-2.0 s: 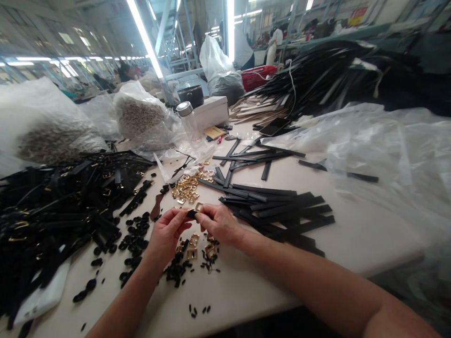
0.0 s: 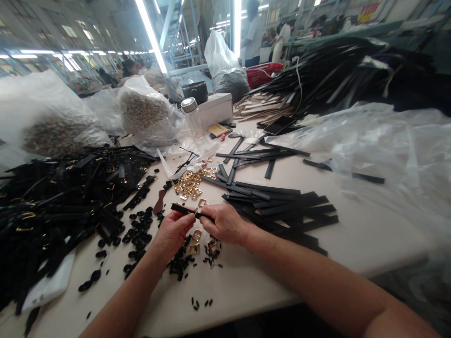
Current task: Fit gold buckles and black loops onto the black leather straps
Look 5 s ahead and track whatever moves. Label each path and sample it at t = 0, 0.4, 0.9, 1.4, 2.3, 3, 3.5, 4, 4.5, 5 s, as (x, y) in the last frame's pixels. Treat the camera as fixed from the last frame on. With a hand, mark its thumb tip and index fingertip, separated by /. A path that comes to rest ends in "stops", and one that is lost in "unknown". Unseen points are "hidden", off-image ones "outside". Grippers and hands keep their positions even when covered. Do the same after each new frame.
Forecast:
black leather strap: (192, 213) (192, 213) (192, 212) (193, 223) (198, 203) (197, 179) (187, 186) (188, 187) stops
gold buckle: (196, 213) (195, 215) (201, 207) (197, 219) hidden (204, 207) hidden hidden hidden hidden
left hand: (194, 214)/(191, 210) (193, 214)/(191, 211) (179, 210)/(191, 214) (195, 222)/(192, 221) (193, 216)/(192, 216) (189, 212)/(188, 212) (178, 208)/(179, 204) (176, 212)/(174, 211) (177, 214)/(177, 213) (172, 243)/(170, 241)
right hand: (202, 219)/(200, 223) (199, 220)/(198, 223) (198, 214)/(202, 220) (197, 221)/(202, 226) (193, 222)/(195, 219) (201, 207)/(201, 210) (201, 204)/(207, 212) (200, 208)/(204, 213) stops

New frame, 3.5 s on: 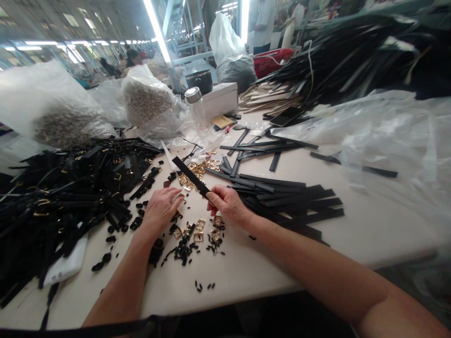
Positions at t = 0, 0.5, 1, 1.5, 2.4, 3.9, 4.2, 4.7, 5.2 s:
black leather strap: (191, 177) (192, 178) (190, 178) (189, 180) (191, 180) (190, 188) (192, 187) (193, 186) (183, 193)
small black loop: hidden hidden hidden (174, 228) (192, 202) (200, 204) (203, 203) (199, 203) (196, 199)
left hand: (182, 198)/(184, 195) (180, 202)/(179, 202) (181, 204)/(181, 203) (176, 231)/(174, 229) (194, 203)/(192, 197) (197, 207)/(197, 201) (203, 208)/(200, 202) (205, 208)/(203, 205) (193, 198)/(190, 198)
right hand: (205, 195)/(210, 203) (203, 198)/(208, 203) (204, 199)/(209, 204) (205, 200)/(209, 205) (202, 201)/(206, 205) (203, 206)/(210, 210) (203, 207)/(206, 211) (201, 211)/(198, 210) (204, 207)/(206, 211)

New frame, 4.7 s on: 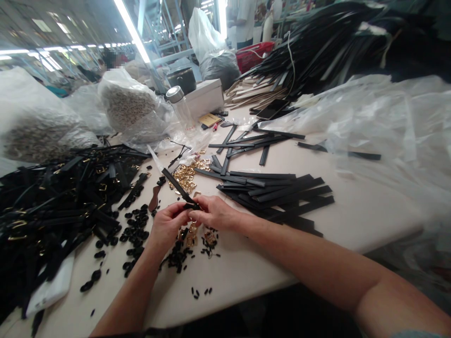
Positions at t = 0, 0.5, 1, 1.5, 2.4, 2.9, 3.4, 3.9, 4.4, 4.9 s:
black leather strap: (180, 189) (171, 197) (173, 198) (173, 199) (170, 202) (65, 199) hidden hidden hidden hidden
black leather strap: hidden hidden hidden hidden hidden hidden (216, 176) (189, 191) (186, 203) (187, 188)
left hand: (195, 211)/(194, 208) (181, 202)/(180, 202) (187, 203)/(190, 200) (186, 206)/(189, 200) (190, 206)/(192, 205) (74, 204)/(66, 204) (12, 227)/(7, 221) (158, 197)/(162, 190) (159, 203)/(163, 195) (166, 202)/(163, 199)
right hand: (192, 214)/(188, 214) (195, 209)/(197, 213) (193, 209)/(197, 215) (188, 208)/(197, 213) (196, 206)/(200, 212) (224, 165)/(224, 166) (222, 178)/(227, 177) (206, 185)/(214, 195) (191, 210)/(191, 201) (192, 196)/(189, 200)

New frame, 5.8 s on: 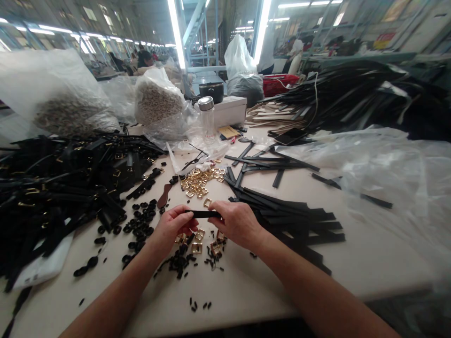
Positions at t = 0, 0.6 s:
right hand: (210, 218)/(210, 213) (203, 220)/(210, 223)

